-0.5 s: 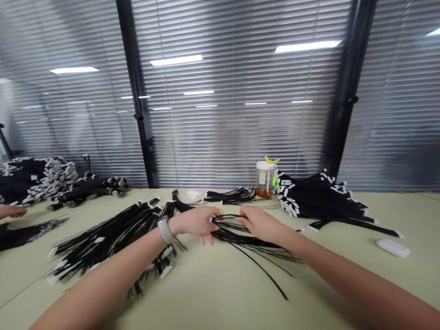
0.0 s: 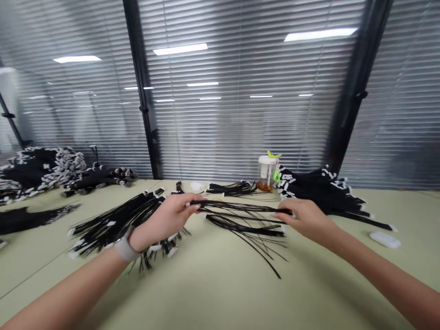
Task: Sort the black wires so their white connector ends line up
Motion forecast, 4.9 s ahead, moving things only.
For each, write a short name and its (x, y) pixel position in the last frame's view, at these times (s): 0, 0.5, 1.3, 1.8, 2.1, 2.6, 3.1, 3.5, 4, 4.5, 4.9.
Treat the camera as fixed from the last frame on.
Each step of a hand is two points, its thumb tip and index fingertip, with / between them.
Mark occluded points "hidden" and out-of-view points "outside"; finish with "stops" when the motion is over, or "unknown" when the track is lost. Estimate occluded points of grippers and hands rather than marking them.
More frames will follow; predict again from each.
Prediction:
black wire bundle with white connectors and loose ends: (241, 209) (248, 236) (260, 254) (265, 250) (265, 251) (260, 241) (252, 245) (256, 259) (239, 287) (242, 275) (236, 261)
left hand: (202, 207)/(206, 204) (209, 233)/(210, 232) (216, 278)/(208, 278) (212, 274)/(222, 271) (218, 279)/(226, 274) (224, 275)/(233, 272) (226, 239)/(224, 233) (215, 252)/(218, 249) (221, 239)/(223, 254) (221, 232)/(217, 252) (210, 223)/(210, 242)
right hand: (274, 216)/(283, 221) (288, 226)/(290, 207) (317, 222)/(314, 214) (311, 216)/(308, 212) (319, 202)/(314, 195) (305, 167)/(295, 157) (269, 202)/(270, 203) (277, 203)/(272, 197) (240, 254)/(231, 230) (245, 243)/(238, 231) (241, 250)/(254, 260)

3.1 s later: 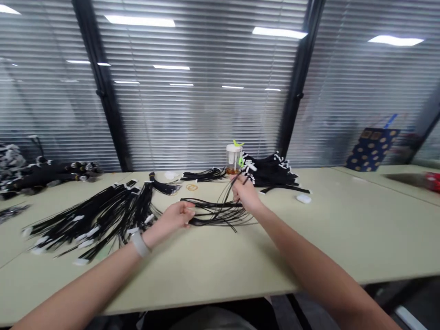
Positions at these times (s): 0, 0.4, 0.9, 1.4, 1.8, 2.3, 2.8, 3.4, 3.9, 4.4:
black wire bundle with white connectors and loose ends: (219, 212) (222, 221) (210, 242) (212, 233) (206, 224) (211, 251) (209, 251) (207, 230) (208, 234) (209, 245)
left hand: (198, 210)/(197, 207) (191, 222)/(193, 221) (195, 211)/(197, 223) (194, 205)/(192, 221) (184, 199)/(185, 214) (195, 211)/(188, 228) (191, 208)/(183, 225) (184, 201)/(184, 215) (185, 201)/(187, 219) (187, 203)/(187, 223)
right hand: (231, 178)/(233, 180) (236, 178)/(235, 175) (211, 220)/(204, 205) (214, 212)/(209, 204) (210, 215)/(220, 221) (200, 232)/(202, 240) (198, 232)/(202, 242) (225, 203)/(222, 207) (214, 205)/(206, 202) (208, 214)/(207, 221)

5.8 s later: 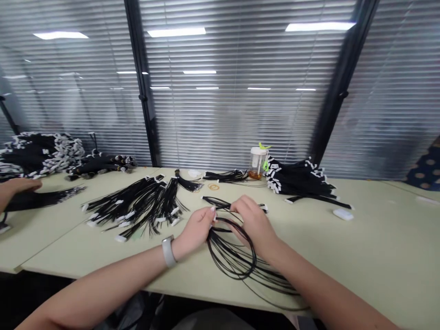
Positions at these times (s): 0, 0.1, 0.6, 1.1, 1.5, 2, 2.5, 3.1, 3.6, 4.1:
black wire bundle with white connectors and loose ends: (232, 251) (229, 249) (226, 234) (231, 242) (232, 246) (230, 237) (233, 243) (236, 257) (235, 257) (237, 260)
left hand: (216, 207)/(213, 225) (213, 204)/(211, 222) (203, 200)/(205, 218) (210, 208)/(210, 222) (212, 210)/(211, 226) (214, 204)/(213, 221) (212, 206)/(213, 221) (216, 213)/(213, 229) (216, 212)/(213, 229) (219, 216)/(215, 232)
right hand: (228, 217)/(234, 220) (229, 215)/(243, 215) (230, 229)/(242, 241) (221, 239)/(224, 245) (223, 236)/(226, 245) (239, 218)/(241, 225) (253, 194)/(249, 187) (233, 215)/(232, 223) stops

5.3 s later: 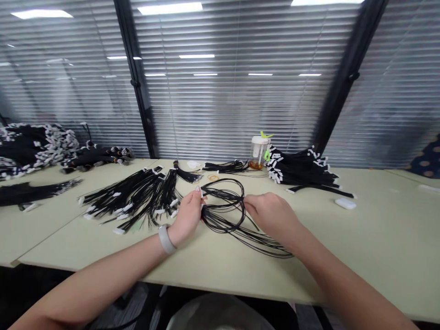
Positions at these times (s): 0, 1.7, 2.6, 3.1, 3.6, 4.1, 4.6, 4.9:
black wire bundle with white connectors and loose ends: (225, 213) (215, 188) (229, 176) (234, 180) (233, 181) (234, 185) stops
left hand: (202, 187)/(205, 203) (207, 167)/(209, 180) (211, 153)/(213, 166) (214, 154)/(215, 167) (217, 155)/(216, 169) (222, 158)/(219, 172) (223, 160)/(220, 174) (222, 164)/(217, 175)
right hand: (247, 203)/(247, 212) (281, 174)/(272, 162) (232, 158)/(227, 157) (234, 160)/(234, 168) (240, 163)/(231, 161) (236, 165)/(233, 171) (232, 163)/(233, 172) (233, 164)/(237, 176)

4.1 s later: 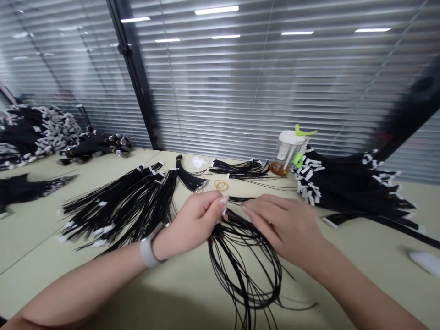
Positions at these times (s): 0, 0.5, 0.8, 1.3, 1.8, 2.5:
black wire bundle with white connectors and loose ends: (244, 259) (247, 265) (243, 258) (247, 269) (248, 278) (250, 297)
left hand: (228, 198)/(220, 220) (230, 202)/(222, 225) (226, 209)/(218, 226) (225, 198)/(221, 223) (229, 206)/(224, 232) (231, 216)/(226, 241)
right hand: (252, 211)/(245, 215) (245, 209)/(245, 220) (247, 212)/(252, 230) (252, 211)/(255, 231) (246, 216)/(247, 233) (242, 228)/(242, 246)

